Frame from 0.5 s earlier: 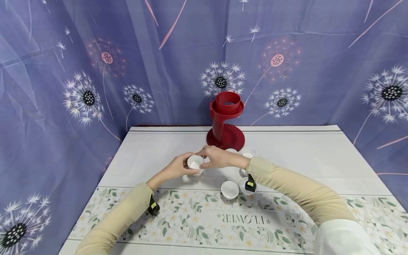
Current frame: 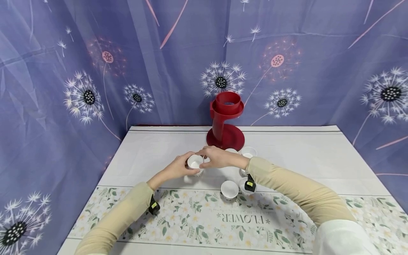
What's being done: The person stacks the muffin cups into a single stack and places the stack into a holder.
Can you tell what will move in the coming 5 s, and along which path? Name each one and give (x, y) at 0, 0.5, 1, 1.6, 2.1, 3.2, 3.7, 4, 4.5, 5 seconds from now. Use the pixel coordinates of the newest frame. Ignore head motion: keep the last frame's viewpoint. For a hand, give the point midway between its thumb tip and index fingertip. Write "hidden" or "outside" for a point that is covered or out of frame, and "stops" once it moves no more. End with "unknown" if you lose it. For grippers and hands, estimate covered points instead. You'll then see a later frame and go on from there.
white paper muffin cup: (232, 151) (232, 151) (232, 151) (232, 151) (232, 151) (230, 156) (230, 156) (230, 156) (227, 155) (223, 154)
right hand: (200, 161) (201, 160) (207, 157) (216, 153) (222, 152) (231, 155) (230, 154) (230, 154) (225, 154) (222, 154)

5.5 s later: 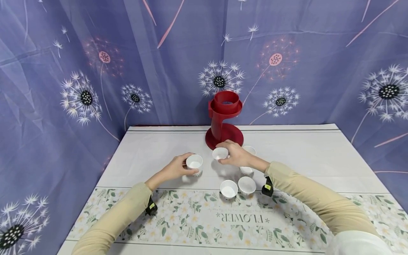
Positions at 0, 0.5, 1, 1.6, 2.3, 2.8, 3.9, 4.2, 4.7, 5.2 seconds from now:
white paper muffin cup: (220, 154) (217, 155) (213, 155) (211, 155) (209, 155) (207, 155) (200, 154) (197, 156) (195, 157) (194, 161)
right hand: (219, 153) (215, 155) (212, 155) (210, 155) (208, 155) (206, 156) (199, 155) (196, 156) (193, 158) (194, 161)

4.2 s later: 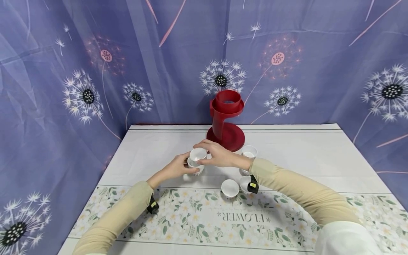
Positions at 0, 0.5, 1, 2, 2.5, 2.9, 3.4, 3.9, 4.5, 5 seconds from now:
right hand: (197, 155) (194, 157) (195, 160) (197, 160) (197, 159) (202, 157) (208, 155) (211, 154) (212, 163) (215, 170)

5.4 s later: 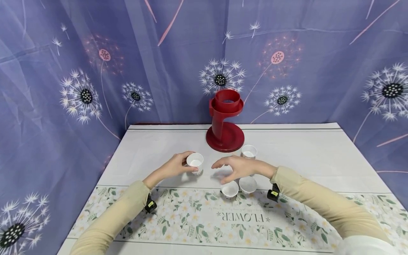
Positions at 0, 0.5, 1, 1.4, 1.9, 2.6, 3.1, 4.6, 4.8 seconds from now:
white paper muffin cup: (229, 189) (229, 189) (229, 189) (229, 189) (229, 188) (224, 181) (221, 174) (216, 162) (215, 162)
right hand: (218, 176) (223, 182) (225, 186) (227, 190) (228, 191) (223, 182) (220, 175) (215, 162) (214, 162)

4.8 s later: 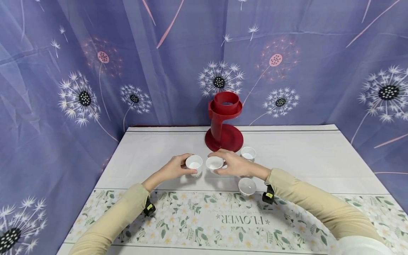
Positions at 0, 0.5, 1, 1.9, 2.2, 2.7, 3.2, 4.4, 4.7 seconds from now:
white paper muffin cup: (214, 164) (212, 163) (209, 160) (206, 158) (204, 157) (200, 158) (196, 160) (193, 163) (193, 163)
right hand: (213, 164) (210, 164) (208, 160) (205, 158) (203, 157) (199, 159) (196, 159) stops

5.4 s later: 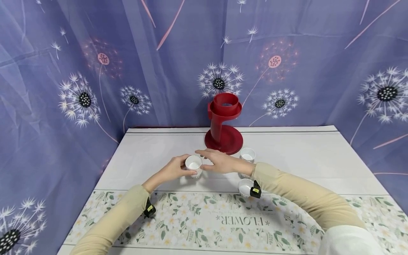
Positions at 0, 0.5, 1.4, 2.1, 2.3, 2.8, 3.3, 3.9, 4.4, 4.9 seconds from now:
right hand: (200, 160) (204, 159) (211, 162) (217, 163) (218, 163) (226, 160) (232, 160) (239, 162) (242, 166) (246, 169)

